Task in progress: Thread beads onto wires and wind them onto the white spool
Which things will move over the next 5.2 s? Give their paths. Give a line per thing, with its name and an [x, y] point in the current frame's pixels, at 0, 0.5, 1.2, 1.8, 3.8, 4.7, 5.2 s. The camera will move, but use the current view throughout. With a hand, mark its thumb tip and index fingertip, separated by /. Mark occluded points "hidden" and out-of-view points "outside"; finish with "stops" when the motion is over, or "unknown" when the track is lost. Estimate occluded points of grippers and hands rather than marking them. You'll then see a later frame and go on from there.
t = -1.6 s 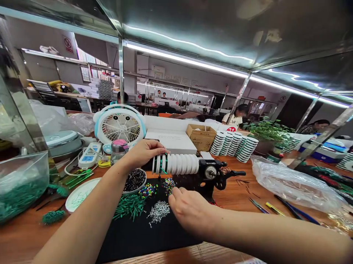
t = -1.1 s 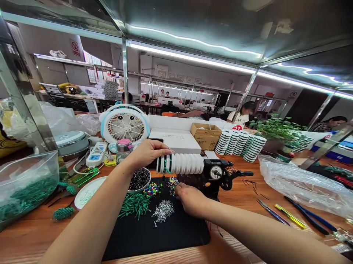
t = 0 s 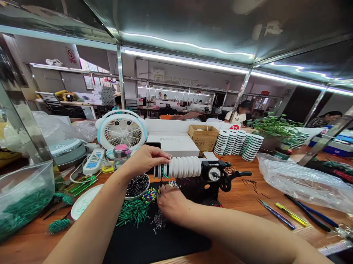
white grooved spool: [178, 167] [171, 167] [175, 171] [172, 169] [178, 167] [177, 166] [175, 166]
left hand: [170, 161]/[171, 159] [171, 163]/[172, 164] [171, 164]/[172, 166] [164, 167]/[166, 151] [161, 173]/[169, 151] [164, 154]/[165, 153] [170, 149]/[170, 147]
right hand: [162, 200]/[161, 202] [174, 170]/[173, 173] [170, 161]/[171, 164] [170, 163]/[169, 166] unknown

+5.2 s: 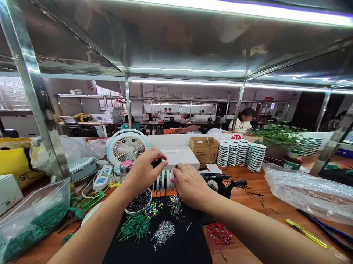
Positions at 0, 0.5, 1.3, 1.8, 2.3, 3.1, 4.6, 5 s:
left hand: [165, 164]/[166, 163] [152, 194]/[165, 191] [157, 197]/[165, 192] [162, 178]/[167, 175] [160, 178]/[167, 175] [161, 179]/[166, 177] [157, 181]/[169, 177] [158, 184]/[166, 178]
right hand: [173, 180]/[172, 173] [172, 180]/[172, 171] [172, 171]/[174, 174] [171, 166]/[173, 167] [166, 209]/[164, 210] [165, 210]/[163, 209] [163, 176]/[163, 178] [163, 182]/[162, 185]

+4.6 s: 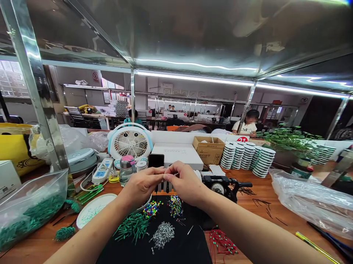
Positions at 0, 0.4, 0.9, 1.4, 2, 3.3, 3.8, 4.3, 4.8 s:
green beaded wire: hidden hidden [161, 179] [160, 179] [161, 177] [158, 164] [158, 159] [160, 163] [158, 179]
left hand: [159, 180]/[173, 176] [161, 183]/[170, 177] [162, 186]/[165, 156] [162, 185]/[166, 155] [164, 187]/[167, 157] [153, 158]/[156, 155] [160, 142]/[157, 144] [160, 150]/[160, 150] [147, 202]/[160, 203]
right hand: [167, 175]/[166, 177] [166, 182]/[165, 184] [164, 173]/[163, 174] [165, 176]/[162, 178] [162, 174]/[165, 174] [168, 166]/[169, 170] [169, 168]/[168, 171] [169, 167]/[169, 170] [165, 161]/[166, 165]

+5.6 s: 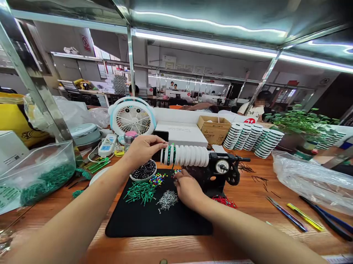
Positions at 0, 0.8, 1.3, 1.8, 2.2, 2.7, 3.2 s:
white grooved spool: [185, 155] [184, 155] [184, 154] [174, 157] [173, 159] [167, 157] [165, 157]
green beaded wire: [172, 154] [171, 154] [171, 154] [170, 156] [167, 158] [161, 155] [161, 155]
left hand: [167, 145]/[169, 145] [167, 145]/[169, 146] [166, 146]/[169, 145] [165, 147]/[169, 147] [164, 148]/[167, 148] [159, 161]/[167, 140] [159, 161]/[168, 138]
right hand: [177, 185]/[174, 182] [170, 182]/[169, 183] [163, 188]/[159, 188] [167, 142]/[166, 144] [165, 147]/[165, 150] [164, 149]/[163, 150] [164, 150]/[164, 153]

